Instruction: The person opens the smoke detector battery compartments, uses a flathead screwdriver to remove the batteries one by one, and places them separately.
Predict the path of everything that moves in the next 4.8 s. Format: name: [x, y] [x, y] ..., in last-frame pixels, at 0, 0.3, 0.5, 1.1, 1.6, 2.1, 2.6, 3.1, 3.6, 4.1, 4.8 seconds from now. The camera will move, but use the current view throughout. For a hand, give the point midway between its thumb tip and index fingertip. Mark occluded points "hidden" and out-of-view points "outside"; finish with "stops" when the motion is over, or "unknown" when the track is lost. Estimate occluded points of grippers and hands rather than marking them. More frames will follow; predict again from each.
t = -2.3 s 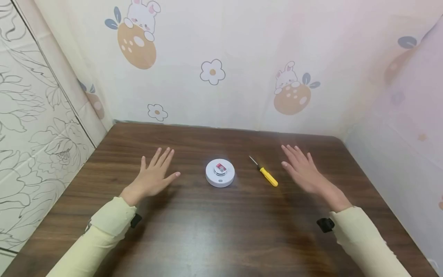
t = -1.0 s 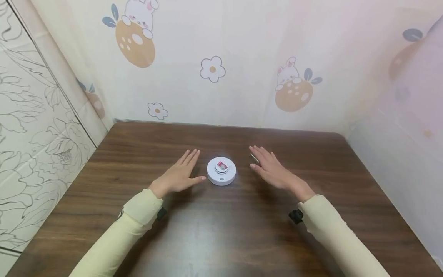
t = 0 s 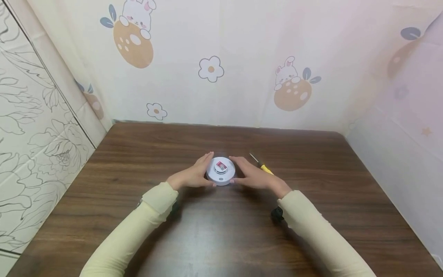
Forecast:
left hand: [221, 169] [222, 170] [222, 171] [222, 170] [223, 170] [224, 168] [225, 165] [225, 164] [224, 161] [222, 160] [219, 160]
right hand: [236, 169] [233, 171] [233, 171] [233, 171] [235, 170] [237, 169] [239, 166] [240, 166] [243, 166] stops

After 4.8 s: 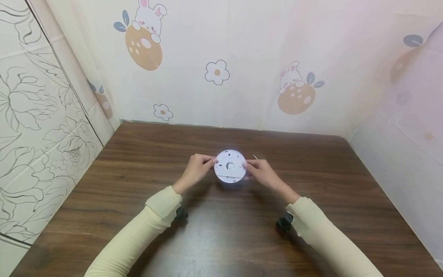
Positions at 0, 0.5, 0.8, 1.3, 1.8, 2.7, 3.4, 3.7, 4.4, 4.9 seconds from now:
left hand: [224, 160] [223, 165] [223, 167] [224, 170] [224, 165] [230, 172] stops
right hand: [248, 165] [247, 170] [246, 172] [246, 174] [247, 170] [243, 172] stops

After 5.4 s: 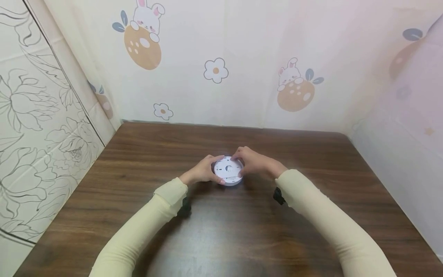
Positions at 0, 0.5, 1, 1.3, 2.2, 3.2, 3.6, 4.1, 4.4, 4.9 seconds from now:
white battery cover plate: [228, 168] [229, 169] [229, 169] [229, 169] [236, 151] [242, 145] stops
right hand: [241, 168] [240, 167] [241, 163] [242, 161] [250, 148] [257, 142] [257, 144] stops

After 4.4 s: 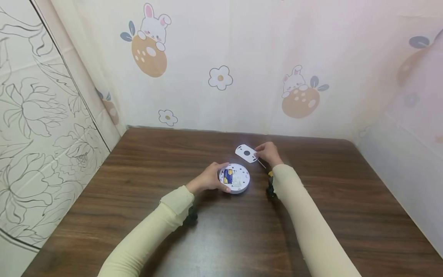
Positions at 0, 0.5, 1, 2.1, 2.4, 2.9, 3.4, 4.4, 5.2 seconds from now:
right hand: [262, 153] [262, 153] [262, 153] [276, 165] [279, 170] [280, 176] [281, 177] [281, 174] [278, 175]

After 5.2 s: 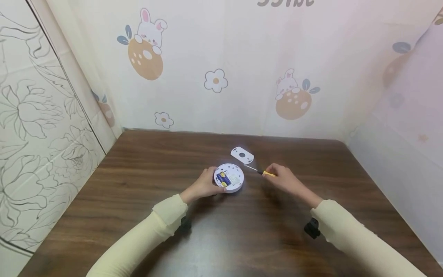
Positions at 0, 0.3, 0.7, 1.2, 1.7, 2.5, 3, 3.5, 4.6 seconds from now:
yellow-handled screwdriver: [263, 173] [261, 172] [260, 173] [256, 180] [253, 177] [249, 174] [250, 174] [253, 178] [255, 181]
left hand: [228, 180] [224, 182] [223, 172] stops
right hand: [272, 175] [270, 175] [269, 176] [265, 183] [261, 179] [257, 173] [258, 176] [262, 179] [263, 183]

